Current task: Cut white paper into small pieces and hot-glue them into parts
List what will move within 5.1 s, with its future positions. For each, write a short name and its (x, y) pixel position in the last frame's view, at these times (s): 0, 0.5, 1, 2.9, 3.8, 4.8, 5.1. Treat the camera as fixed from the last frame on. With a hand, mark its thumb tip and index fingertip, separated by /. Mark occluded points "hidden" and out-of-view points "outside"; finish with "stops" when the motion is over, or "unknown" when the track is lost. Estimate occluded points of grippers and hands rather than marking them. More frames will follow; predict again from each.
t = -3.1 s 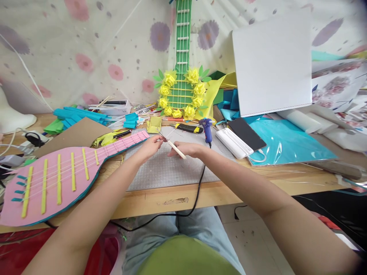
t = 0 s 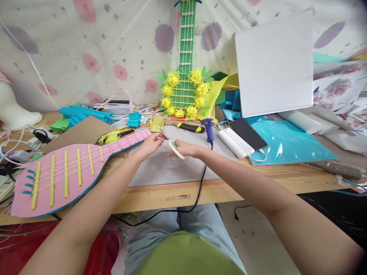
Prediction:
white-handled scissors: (171, 144) (171, 143) (176, 139) hidden (170, 147) (180, 140) (177, 137)
right hand: (168, 156)/(173, 149) (171, 153)/(175, 150) (169, 148)/(174, 145) unknown

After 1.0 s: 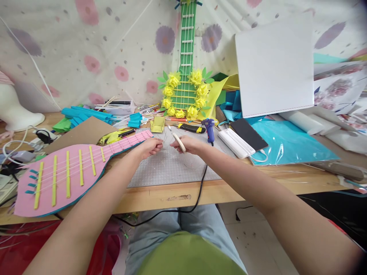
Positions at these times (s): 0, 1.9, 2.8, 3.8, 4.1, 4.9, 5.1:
white-handled scissors: (177, 139) hidden (171, 147) (180, 141) (178, 138) (183, 136) (185, 136)
left hand: (165, 144)/(162, 144) (166, 141)/(166, 143) (166, 146)/(164, 147) (161, 140)/(161, 145) (160, 137)/(159, 142) (165, 138)/(163, 140) (169, 139)/(166, 143)

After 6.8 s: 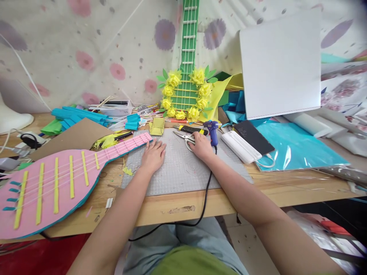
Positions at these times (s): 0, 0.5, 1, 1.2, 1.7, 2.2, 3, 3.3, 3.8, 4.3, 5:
left hand: (165, 151)/(166, 145) (155, 142)/(153, 145) (147, 140)/(148, 147) (151, 142)/(151, 144) (155, 140)/(153, 144) (158, 139)/(159, 139) (149, 145)/(151, 144) (140, 149)/(142, 147) (144, 130)/(142, 136) (155, 122)/(153, 130) (201, 130)/(202, 124)
right hand: (190, 142)/(192, 137) (185, 143)/(185, 145) (179, 139)/(183, 147) (180, 141)/(182, 146) (179, 140)/(182, 146) (171, 147)/(175, 151) (172, 147)/(176, 152) (167, 149)/(170, 153) (173, 142)/(174, 146) (173, 141)/(181, 149) (231, 123)/(228, 124)

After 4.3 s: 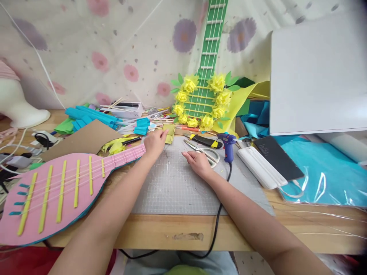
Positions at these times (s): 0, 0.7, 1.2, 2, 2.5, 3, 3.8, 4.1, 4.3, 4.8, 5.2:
white paper roll: hidden hidden hidden outside (278, 99) (246, 114) (199, 137) (198, 150) (191, 160) (187, 148) (205, 130)
white paper sheet: hidden hidden hidden hidden hidden (177, 146) (162, 149) (156, 150) (152, 156) (151, 152) (125, 152)
large white board: (321, 76) (321, 76) (321, 76) (358, 38) (308, 69) stops
left hand: (165, 130)/(163, 138) (217, 147)/(219, 141) (221, 148)/(227, 144) (217, 168)/(224, 164) (215, 156)/(209, 145) (164, 141)/(173, 138) (145, 140)/(147, 141) (142, 137)/(143, 138) (144, 137)/(143, 138) (137, 140)/(137, 141) (110, 138)/(113, 142)
right hand: (183, 153)/(191, 162) (256, 144)/(251, 144) unknown

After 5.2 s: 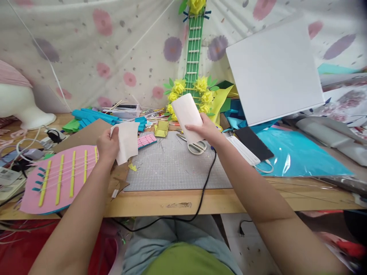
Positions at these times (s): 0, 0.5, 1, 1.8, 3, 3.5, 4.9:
white paper roll: (188, 118) (184, 108) (156, 102) (147, 105) stops
white paper sheet: (126, 141) (158, 148) (157, 150) (158, 149) (169, 149) stops
left hand: (115, 129)/(117, 133) (146, 137)/(148, 140) (148, 139)/(148, 146) (149, 139)/(149, 146) (175, 166)/(174, 152) (168, 162)/(165, 158) (163, 161)/(158, 156)
right hand: (193, 125)/(196, 117) (182, 117)/(189, 108) (152, 108)/(159, 101) (148, 109)/(153, 108) (183, 158)/(179, 149) (181, 152)/(182, 154) (181, 154)/(185, 154)

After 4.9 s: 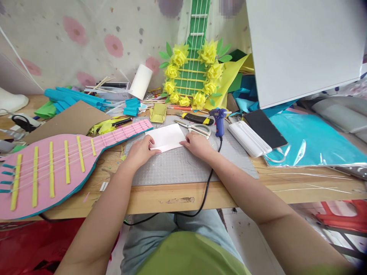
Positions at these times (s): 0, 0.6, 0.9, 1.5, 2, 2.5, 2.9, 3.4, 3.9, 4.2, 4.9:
left hand: (160, 151)/(154, 145) (160, 153)/(155, 147) (160, 152)/(159, 147) (167, 148)/(166, 148) (171, 149)/(167, 148) (171, 149)/(167, 148) (171, 149)/(167, 148) (167, 149)/(164, 147) (153, 155)/(149, 147) (154, 138)/(150, 136) (174, 150)/(166, 129)
right hand: (181, 142)/(186, 143) (181, 142)/(186, 142) (181, 142)/(186, 140) (181, 143)/(186, 136) (181, 142)/(186, 136) (179, 145)/(180, 136) (189, 137)/(186, 132) (175, 146)/(174, 142) (176, 145)/(174, 142) (177, 143)/(174, 140) (191, 128)/(191, 126)

